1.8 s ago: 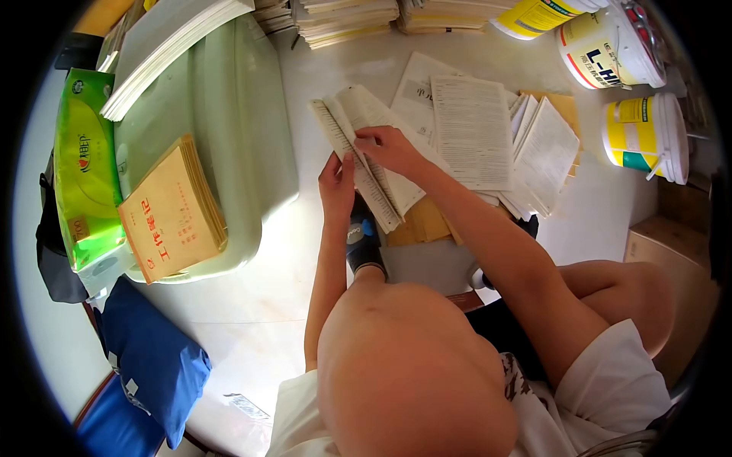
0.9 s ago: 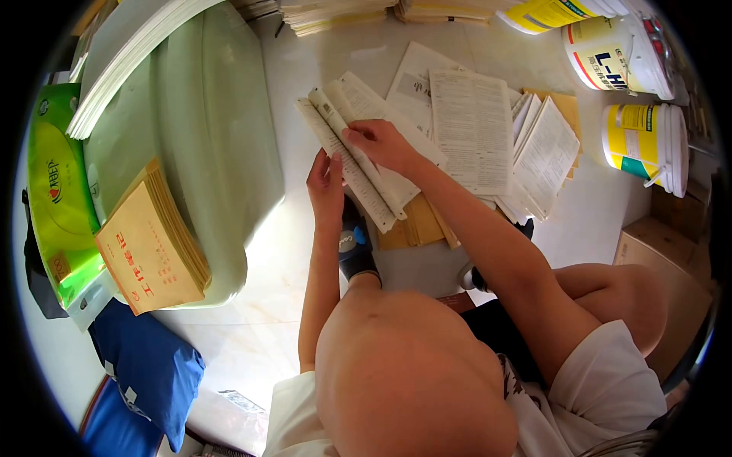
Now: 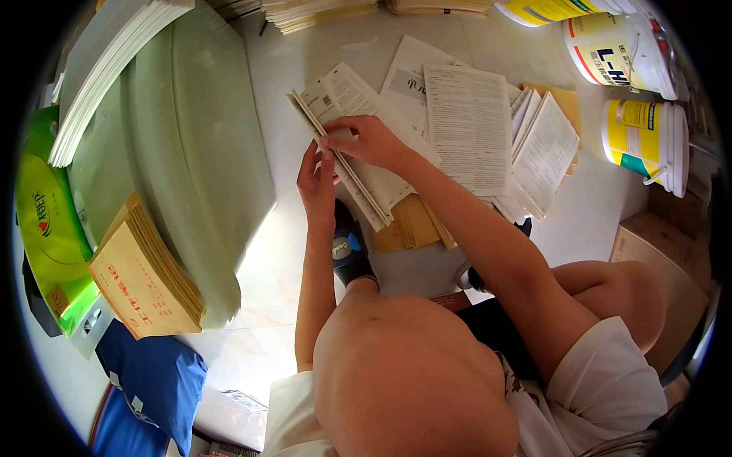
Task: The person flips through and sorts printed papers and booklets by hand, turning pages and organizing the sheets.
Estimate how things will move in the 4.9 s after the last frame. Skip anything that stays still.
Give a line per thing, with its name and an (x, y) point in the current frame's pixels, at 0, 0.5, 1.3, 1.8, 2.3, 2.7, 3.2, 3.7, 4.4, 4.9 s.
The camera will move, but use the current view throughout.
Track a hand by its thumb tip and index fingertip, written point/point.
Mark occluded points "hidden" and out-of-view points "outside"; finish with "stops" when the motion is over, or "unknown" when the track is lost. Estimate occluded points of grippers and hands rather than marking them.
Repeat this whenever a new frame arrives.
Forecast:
right hand: (325, 141)/(325, 131) (332, 137)/(330, 132) (322, 146)/(322, 132) (327, 143)/(323, 130) (326, 145)/(319, 129) (323, 144)/(321, 131) (328, 139)/(320, 124) (339, 135)/(325, 115) (322, 138)/(323, 127) (321, 139)/(323, 127)

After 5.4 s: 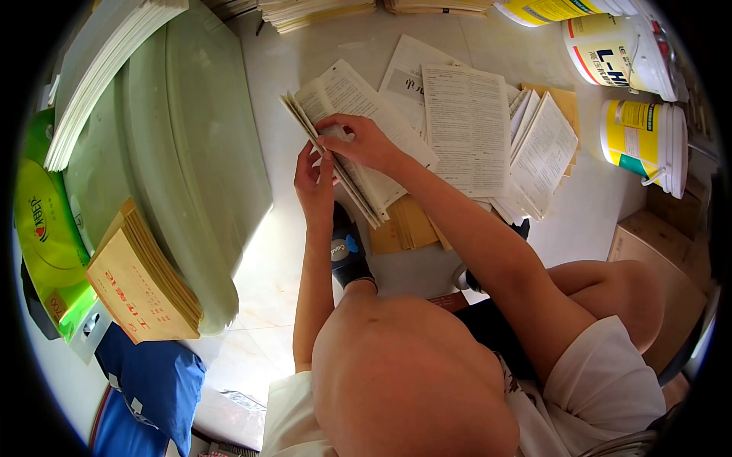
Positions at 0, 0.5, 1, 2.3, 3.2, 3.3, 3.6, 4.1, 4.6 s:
left hand: (328, 153)/(315, 139) (325, 155)/(315, 142) (310, 162)/(302, 145) (315, 158)/(294, 144) (318, 155)/(299, 138) (321, 154)/(301, 139) (325, 153)/(300, 139) (328, 152)/(301, 137) (331, 155)/(304, 135)
right hand: (321, 142)/(319, 130) (325, 139)/(327, 138) (320, 142)/(324, 139) (322, 152)/(317, 132) (329, 142)/(320, 126) (331, 141)/(320, 127) (326, 145)/(321, 132) (329, 146)/(322, 136) (324, 152)/(329, 144)

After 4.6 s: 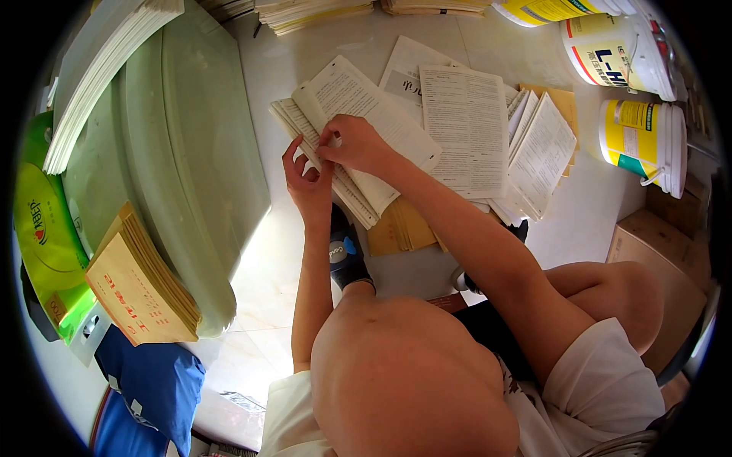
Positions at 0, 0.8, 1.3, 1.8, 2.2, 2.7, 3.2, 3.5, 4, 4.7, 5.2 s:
left hand: (329, 157)/(302, 137) (317, 154)/(299, 138) (316, 154)/(298, 139) (317, 155)/(298, 138) (326, 155)/(300, 138) (316, 156)/(299, 139) (317, 154)/(294, 136) (322, 152)/(295, 136) (318, 154)/(294, 139) stops
right hand: (322, 154)/(326, 146) (328, 144)/(333, 139) (325, 150)/(332, 141) (327, 148)/(327, 140) (319, 151)/(321, 138) (326, 143)/(323, 132) (320, 146)/(318, 131) (319, 147)/(318, 131) (322, 144)/(320, 135) (326, 143)/(330, 138) (324, 148)/(324, 136)

